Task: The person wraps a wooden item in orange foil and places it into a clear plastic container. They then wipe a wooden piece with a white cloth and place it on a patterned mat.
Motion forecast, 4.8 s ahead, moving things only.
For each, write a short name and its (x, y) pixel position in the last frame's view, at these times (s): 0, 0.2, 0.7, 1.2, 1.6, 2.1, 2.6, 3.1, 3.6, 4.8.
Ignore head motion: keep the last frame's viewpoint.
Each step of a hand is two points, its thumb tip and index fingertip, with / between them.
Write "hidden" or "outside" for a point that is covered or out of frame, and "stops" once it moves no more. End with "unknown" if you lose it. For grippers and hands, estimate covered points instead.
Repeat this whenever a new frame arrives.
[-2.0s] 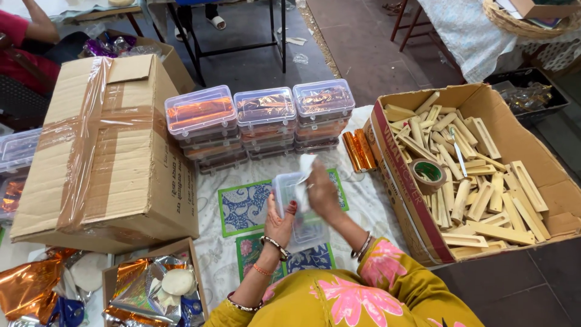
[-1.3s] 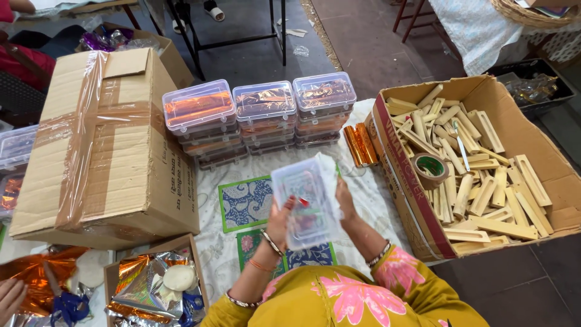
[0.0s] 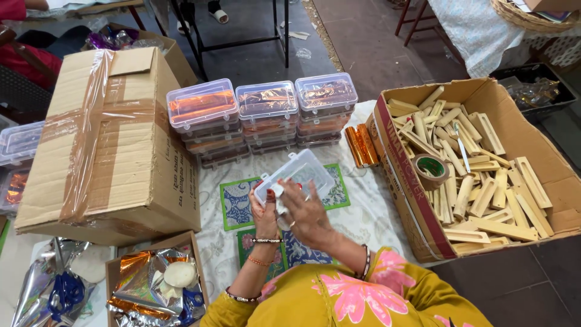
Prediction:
clear plastic container: (295, 182) (293, 198) (285, 192) (291, 191) (304, 198) (298, 202) (300, 184) (282, 187) (305, 204) (289, 195)
white wiping cloth: (280, 198) (306, 157) (326, 170) (335, 190) (332, 171) (331, 176) (280, 194) (322, 167) (330, 158) (298, 164)
left hand: (272, 190)/(264, 182) (279, 195)/(269, 186) (260, 189)/(261, 182) (265, 189)/(262, 183) (305, 211)/(289, 189) (268, 196)/(257, 178) (274, 191)/(266, 183) (254, 187)/(253, 182) (275, 198)/(276, 190) (274, 198)/(273, 186)
right hand: (285, 211)/(281, 191) (304, 172)/(311, 149) (330, 176)/(317, 174) (340, 182)/(319, 178) (335, 176)/(317, 174) (331, 186)/(326, 189) (281, 216)/(281, 189) (329, 174)/(318, 170) (342, 166)/(322, 162) (300, 190)/(293, 172)

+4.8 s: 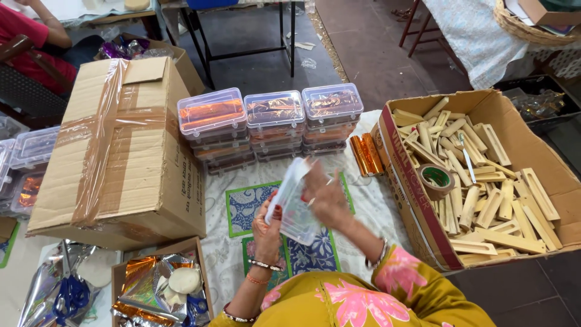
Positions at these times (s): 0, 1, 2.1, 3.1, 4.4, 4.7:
clear plastic container: (295, 202) (290, 205) (304, 223) (296, 196) (268, 219) (262, 212)
white wiping cloth: (304, 171) (324, 179) (337, 215) (320, 189) (376, 206) (369, 204)
left hand: (280, 205)/(279, 193) (247, 198)/(262, 194) (263, 217)/(267, 197) (283, 211)/(274, 188) (270, 228)/(263, 214) (276, 235)/(273, 225)
right hand: (305, 197)/(299, 179) (329, 187)/(318, 178) (336, 218)/(334, 212) (325, 197)/(323, 185) (377, 212)/(378, 202) (376, 208)/(372, 200)

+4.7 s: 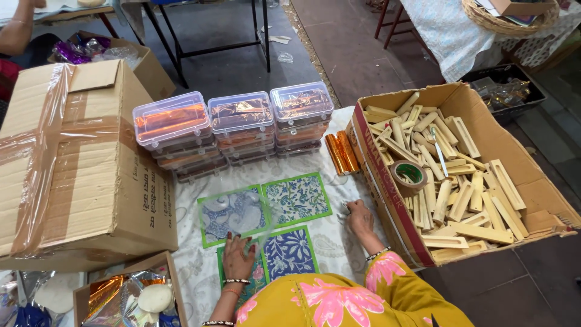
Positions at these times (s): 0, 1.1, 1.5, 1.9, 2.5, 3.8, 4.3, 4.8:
clear plastic container: (238, 223) (242, 225) (242, 225) (242, 225) (242, 225) (242, 222) (249, 227) (248, 240)
white wiping cloth: (345, 210) (397, 210) (414, 210) stops
orange foil-wrapped bundle: (337, 154) (337, 154) (337, 154) (337, 154) (337, 154) (337, 167) (293, 206) (260, 231)
left hand: (252, 247)/(249, 237) (247, 256)/(248, 248) (248, 257)/(252, 248) (248, 257)/(253, 250) (248, 257)/(253, 250) (265, 251)/(269, 238) (270, 258)/(265, 262) (253, 252)/(242, 243)
right hand: (353, 213)/(349, 204) (399, 191)/(398, 190) (356, 161)/(357, 162) (338, 175)/(343, 168) (338, 174)/(344, 168) (337, 182)/(345, 173) (313, 219)/(306, 211) (282, 226)/(273, 235)

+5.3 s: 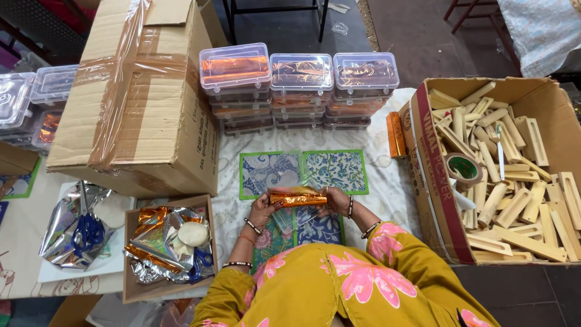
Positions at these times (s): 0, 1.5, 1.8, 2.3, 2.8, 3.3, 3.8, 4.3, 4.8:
clear plastic container: (289, 202) (289, 202) (289, 202) (289, 202) (289, 202) (289, 202) (296, 191) (302, 189) (302, 186)
left hand: (281, 204)/(278, 189) (281, 202)/(278, 195) (281, 201)/(278, 195) (282, 202)/(279, 196) (280, 199)/(279, 195) (279, 207)/(269, 193) (277, 208)/(272, 192) (278, 193)/(277, 178) (284, 195)/(277, 181)
right hand: (322, 190)/(314, 200) (315, 196)/(312, 189) (315, 200)/(312, 189) (316, 198)/(312, 192) (314, 202)/(312, 189) (317, 201)/(315, 195) (322, 200)/(319, 195) (325, 195)/(322, 190) (326, 199)/(324, 192)

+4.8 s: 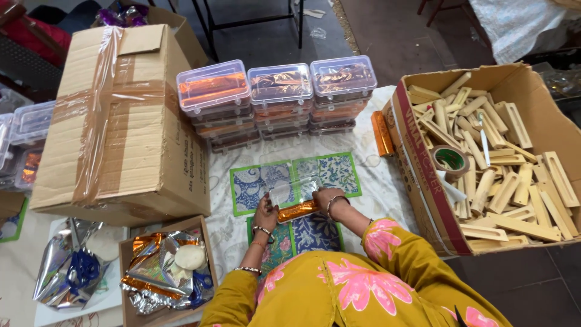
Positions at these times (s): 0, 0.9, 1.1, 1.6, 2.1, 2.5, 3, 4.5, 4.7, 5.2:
orange foil-wrapped bundle: (382, 134) (382, 134) (382, 134) (382, 134) (380, 131) (377, 139) (326, 180) (302, 176) (301, 175) (301, 179)
left hand: (278, 205)/(269, 192) (268, 211)/(267, 203) (269, 211)/(269, 205) (270, 212)/(269, 206) (269, 211)/(269, 204) (267, 213)/(268, 206) (278, 205)/(267, 184) (281, 178)/(281, 174) (279, 175)/(279, 173) (283, 184)/(279, 178)
right hand: (319, 206)/(317, 199) (372, 146)/(375, 135) (378, 148)/(381, 136) (379, 147)/(379, 140) (382, 150)/(382, 137) (376, 160)/(380, 144) (349, 192)/(342, 181) (333, 171)/(323, 171) (327, 178)/(323, 168) (329, 170)/(325, 170)

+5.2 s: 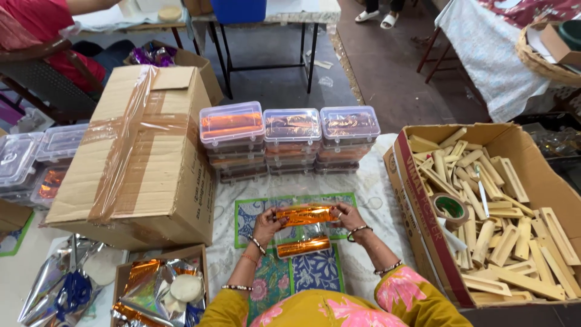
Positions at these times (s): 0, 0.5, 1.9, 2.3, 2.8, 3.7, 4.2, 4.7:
orange foil-wrapped bundle: (305, 215) (301, 225) (300, 237) (300, 237) (298, 239) stops
left hand: (286, 218)/(283, 213) (279, 225)/(279, 223) (290, 242)/(283, 234) (287, 243)/(283, 235) (284, 240)/(281, 238) (259, 205)/(267, 208) (281, 236)/(277, 220) (281, 249)/(275, 236)
right hand: (332, 208)/(328, 208) (323, 229)/(321, 215) (319, 225)/(321, 222) (316, 224)/(321, 222) (314, 232)/(317, 227) (318, 227)/(320, 220) (328, 217)/(323, 212) (319, 240)/(321, 233)

